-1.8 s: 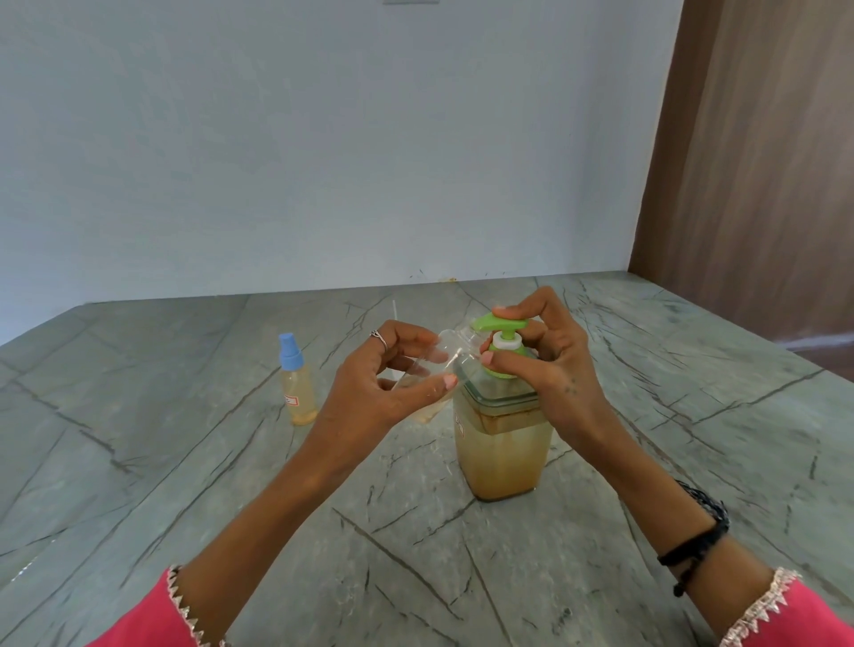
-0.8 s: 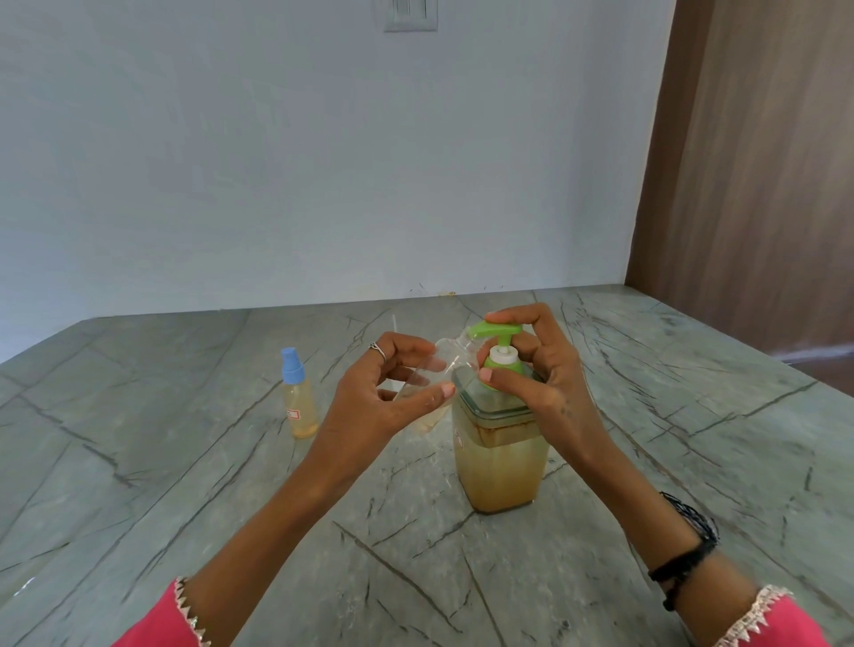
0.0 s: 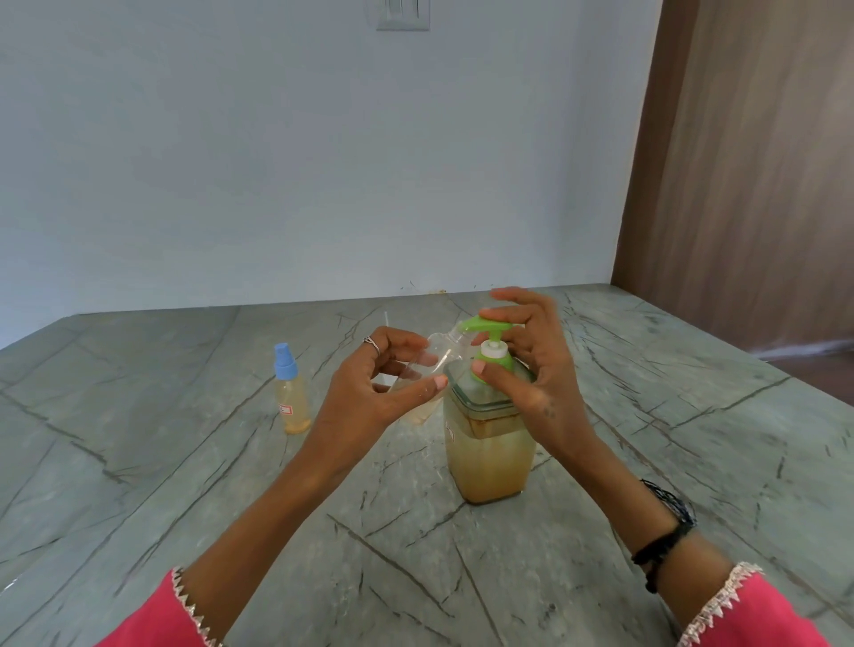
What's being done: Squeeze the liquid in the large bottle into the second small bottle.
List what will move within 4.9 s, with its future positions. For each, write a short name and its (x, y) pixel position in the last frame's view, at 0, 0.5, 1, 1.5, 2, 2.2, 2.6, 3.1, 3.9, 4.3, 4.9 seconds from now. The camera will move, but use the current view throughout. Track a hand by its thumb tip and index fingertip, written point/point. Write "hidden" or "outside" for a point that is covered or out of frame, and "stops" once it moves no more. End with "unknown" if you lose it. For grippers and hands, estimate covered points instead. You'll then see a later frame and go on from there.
right hand: (468, 358)/(477, 313) (473, 349)/(507, 300) (472, 352)/(503, 304) (477, 353)/(489, 311) (501, 330)/(491, 305) (499, 332)/(491, 316) (462, 370)/(475, 317) (465, 366)/(485, 326) (467, 363)/(482, 317) (471, 362)/(481, 325) (504, 296)/(472, 308)

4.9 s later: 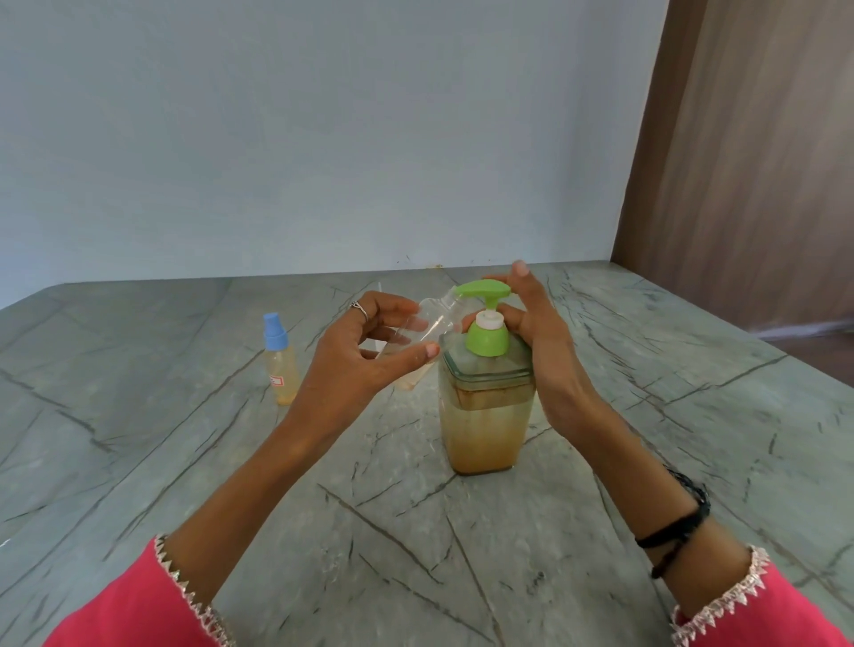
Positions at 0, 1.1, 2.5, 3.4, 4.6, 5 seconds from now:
right hand: (500, 265)/(468, 279) (460, 280)/(448, 301) (458, 286)/(437, 273) (458, 284)/(447, 269) (495, 299)/(473, 281) (493, 294)/(474, 300)

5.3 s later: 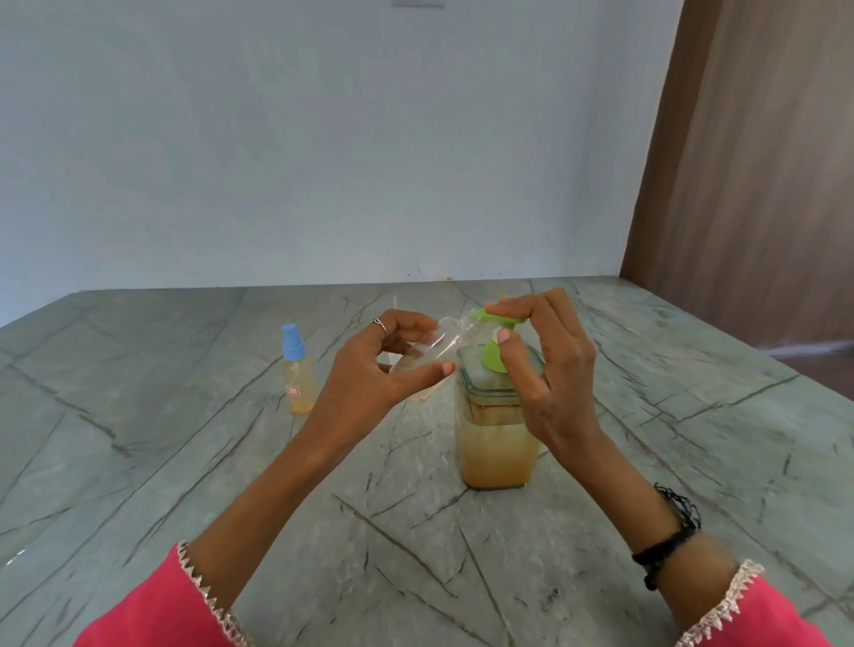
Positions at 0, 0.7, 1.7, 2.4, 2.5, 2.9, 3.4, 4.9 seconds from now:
right hand: (509, 325)/(490, 309) (481, 341)/(488, 302) (488, 339)/(490, 318) (490, 335)/(489, 314) (489, 337)/(489, 308) (489, 331)/(491, 307) (487, 336)/(491, 302) (486, 344)/(491, 306)

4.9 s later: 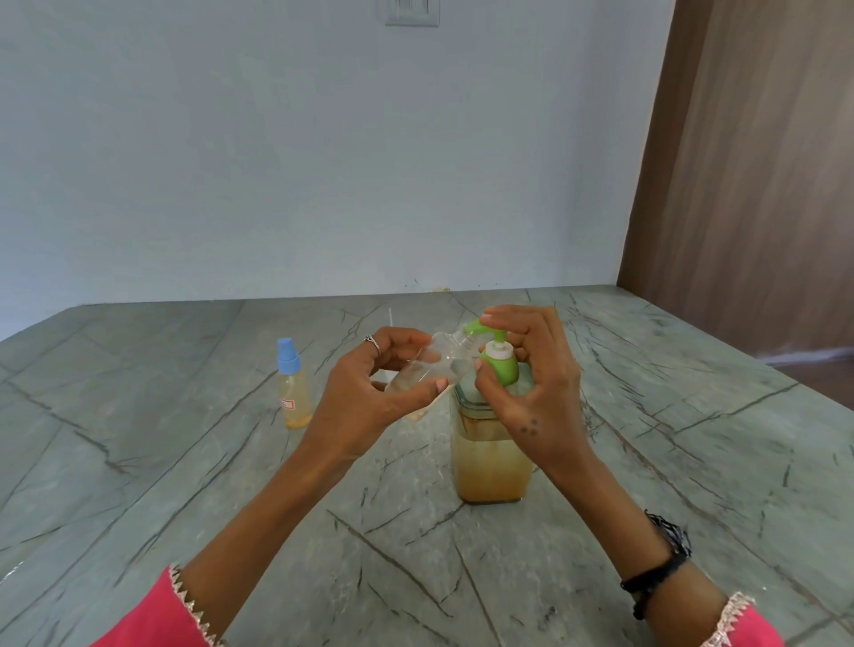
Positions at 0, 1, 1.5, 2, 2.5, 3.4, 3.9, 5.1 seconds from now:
right hand: (479, 358)/(483, 319) (478, 354)/(482, 327) (473, 363)/(485, 312) (475, 361)/(476, 329) (474, 358)/(475, 332) (473, 363)/(479, 323) (474, 360)/(480, 338) (476, 358)/(478, 330)

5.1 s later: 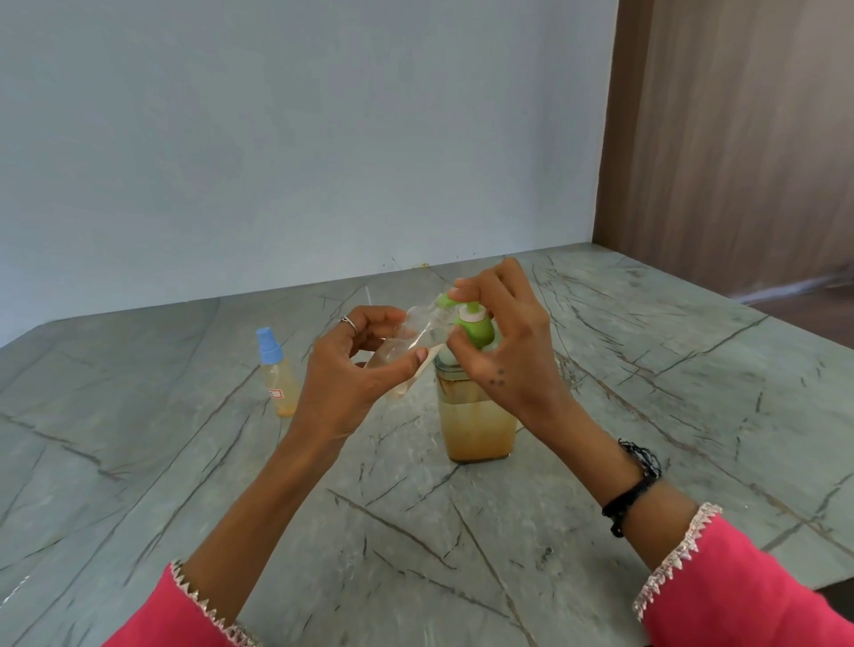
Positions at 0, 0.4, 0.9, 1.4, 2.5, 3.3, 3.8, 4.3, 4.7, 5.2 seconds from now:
left hand: (425, 353)/(408, 319) (423, 349)/(406, 315) (428, 353)/(409, 318) (428, 347)/(406, 315) (424, 353)/(408, 320) (431, 353)/(410, 319) (431, 351)/(406, 318) (428, 345)/(409, 311) (429, 343)/(411, 306) (425, 340)/(411, 301)
right hand: (454, 325)/(453, 297) (450, 330)/(453, 287) (453, 324)/(451, 296) (453, 327)/(455, 280) (452, 326)/(453, 294) (452, 331)/(454, 285) (445, 337)/(453, 283) (447, 330)/(455, 276) (474, 322)/(470, 256) (454, 320)/(459, 283)

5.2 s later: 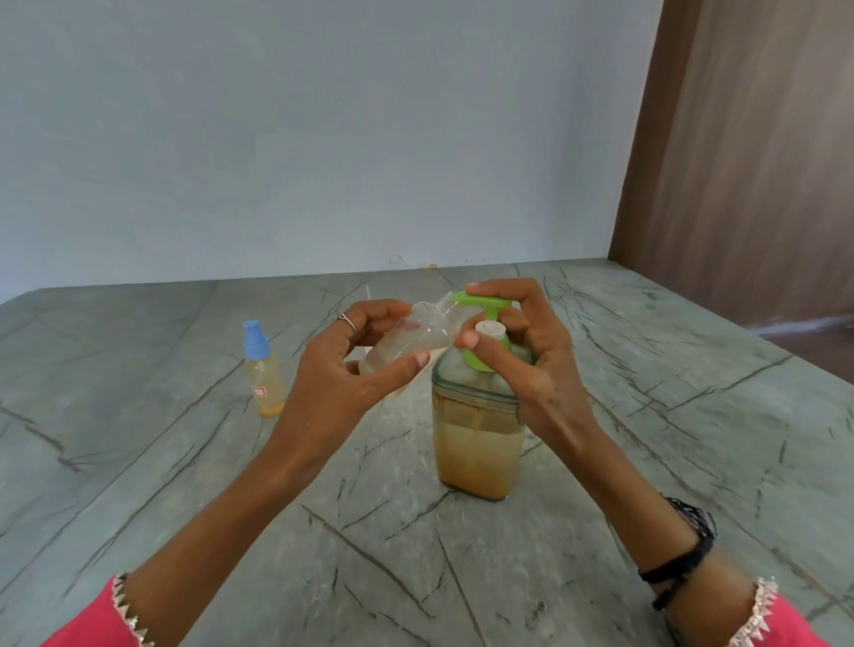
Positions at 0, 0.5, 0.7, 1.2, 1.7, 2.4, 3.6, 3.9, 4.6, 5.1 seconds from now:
left hand: (425, 353)/(413, 309) (425, 358)/(416, 314) (426, 354)/(417, 311) (423, 364)/(415, 322) (425, 357)/(413, 314) (426, 370)/(417, 321) (427, 359)/(412, 312) (430, 369)/(415, 317) stops
right hand: (460, 334)/(469, 294) (465, 327)/(470, 299) (479, 325)/(474, 286) (498, 300)/(468, 308) (497, 337)/(476, 290) (498, 303)/(473, 316) (469, 271)/(460, 298) (473, 288)/(484, 276) (468, 282)/(469, 300) (467, 288)/(463, 307)

